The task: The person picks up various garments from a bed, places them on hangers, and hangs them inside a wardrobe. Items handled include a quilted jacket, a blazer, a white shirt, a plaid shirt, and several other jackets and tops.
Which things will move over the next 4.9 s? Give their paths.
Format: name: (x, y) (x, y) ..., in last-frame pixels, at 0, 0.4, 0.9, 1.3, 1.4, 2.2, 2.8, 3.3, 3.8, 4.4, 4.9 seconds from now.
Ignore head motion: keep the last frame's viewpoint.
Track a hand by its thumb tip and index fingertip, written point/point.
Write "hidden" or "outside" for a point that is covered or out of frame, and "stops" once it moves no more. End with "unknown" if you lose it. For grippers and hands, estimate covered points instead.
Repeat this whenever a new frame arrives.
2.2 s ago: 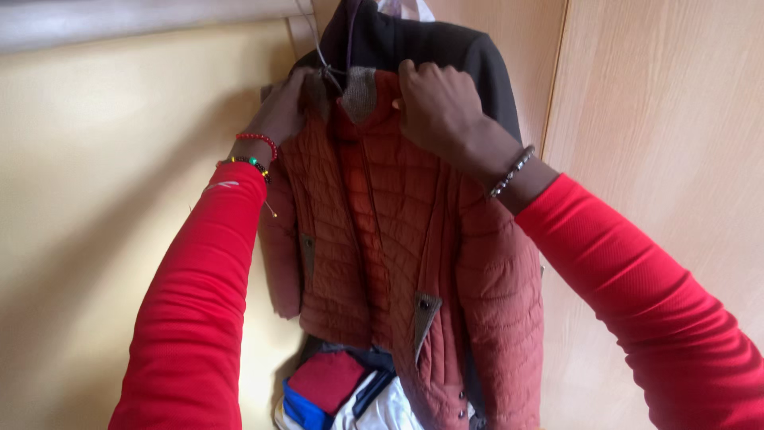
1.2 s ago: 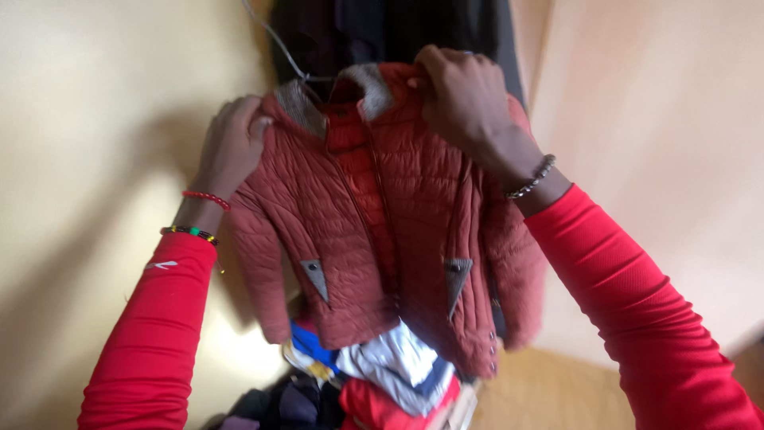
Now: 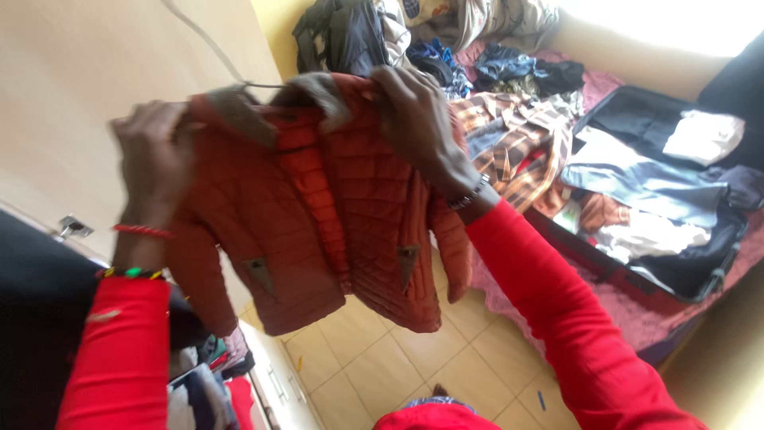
rust-red quilted jacket: (322, 197) (406, 34) outside outside outside (478, 99) (398, 76) stops
black blazer with gold buttons and purple inner layer: (42, 317) (42, 317) (42, 317) (42, 317) (42, 317) (42, 317) (42, 317) (42, 317) (42, 317) (42, 317) outside
left hand: (198, 116)/(192, 119) (300, 82)/(297, 73) (367, 43)/(373, 39) (419, 41)/(425, 25) (426, 44)/(432, 25) (420, 76)/(423, 64) (344, 125)/(340, 111) (170, 238)/(150, 221) outside outside unknown
right hand: (369, 87)/(372, 82) (437, 79)/(444, 71) (472, 72)/(475, 64) (505, 66)/(509, 64) (517, 66)/(520, 67) (498, 131)/(505, 123) (388, 125)/(384, 115) (224, 177)/(212, 168) outside outside outside

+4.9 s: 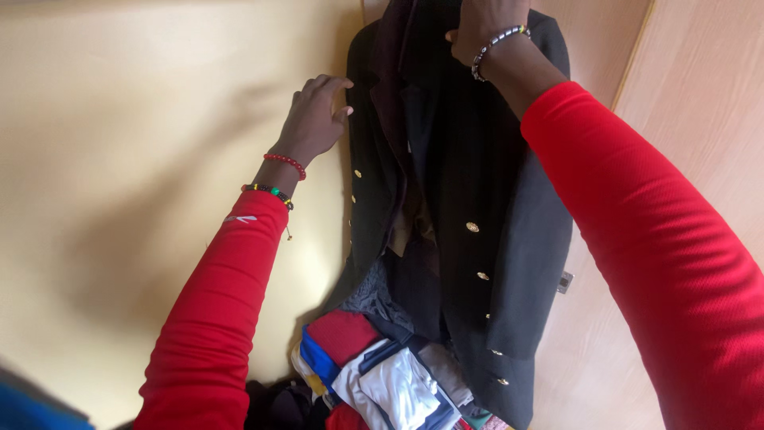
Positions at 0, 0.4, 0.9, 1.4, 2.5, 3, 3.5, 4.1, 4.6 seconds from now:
black blazer with gold buttons and purple inner layer: (448, 191) (459, 173) (458, 180) (463, 227) outside outside hidden outside outside
left hand: (348, 111)/(348, 85) (327, 86)/(329, 67) (306, 100)/(305, 74) (369, 134)/(368, 96) outside unknown
right hand: (453, 33)/(479, 24) (466, 9)/outside (423, 18)/(450, 1) (486, 108)/(528, 87) unknown

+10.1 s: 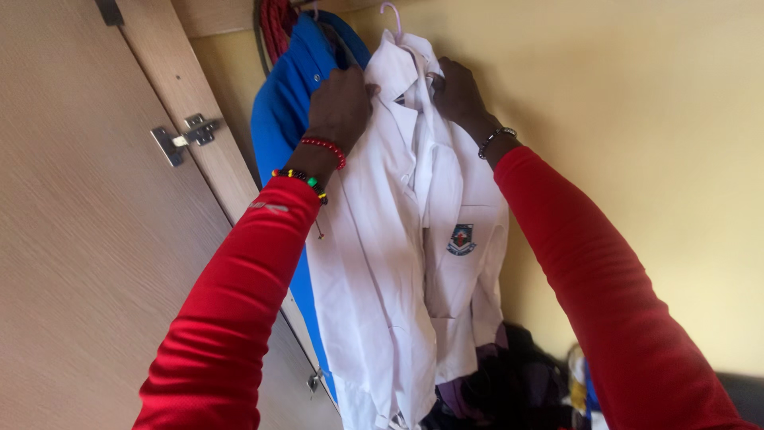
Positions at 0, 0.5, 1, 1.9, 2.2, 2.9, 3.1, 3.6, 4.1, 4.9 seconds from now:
white shirt with crest: (406, 227) (421, 159) (376, 177) (696, 327) stops
left hand: (375, 87)/(358, 83) (361, 31)/(343, 27) (358, 128)/(349, 95) outside outside unknown
right hand: (436, 77)/(438, 66) (415, 14)/(423, 10) (411, 107)/(414, 89) outside outside unknown

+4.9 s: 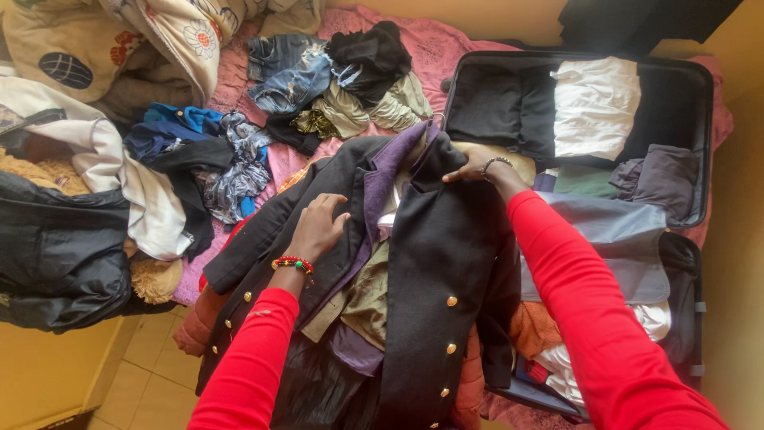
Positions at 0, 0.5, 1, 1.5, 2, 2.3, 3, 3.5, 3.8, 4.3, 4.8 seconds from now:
black blazer with gold buttons and purple inner layer: (370, 281) (377, 280) (375, 314) (239, 416) outside outside outside outside hidden hidden hidden
left hand: (346, 214)/(343, 200) (311, 206)/(302, 185) (271, 264)/(205, 218) outside unknown
right hand: (445, 180)/(441, 151) (447, 189)/(457, 168) (464, 254)/(484, 244) outside unknown

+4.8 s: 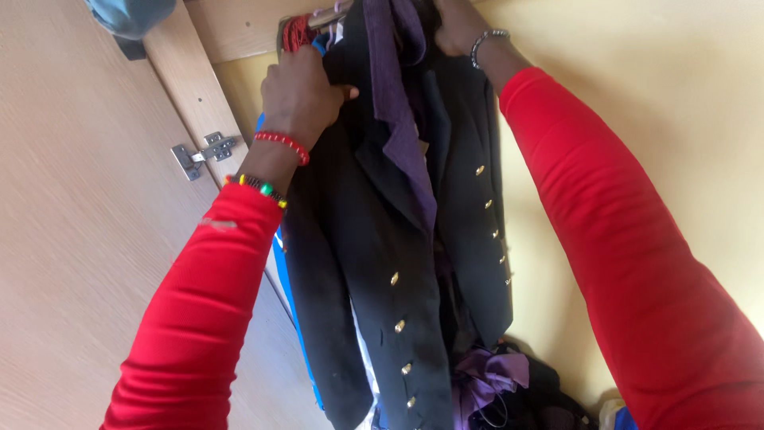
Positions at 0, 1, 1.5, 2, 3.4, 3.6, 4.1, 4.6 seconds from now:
black blazer with gold buttons and purple inner layer: (400, 209) (382, 221) (371, 218) (361, 229) hidden hidden hidden hidden
left hand: (351, 99)/(314, 81) (338, 121)/(348, 81) (330, 123)/(340, 98) (329, 157)/(339, 118) unknown
right hand: (439, 31)/(420, 8) (366, 95)/(382, 41) (350, 96)/(361, 48) (371, 160)/(384, 112) unknown

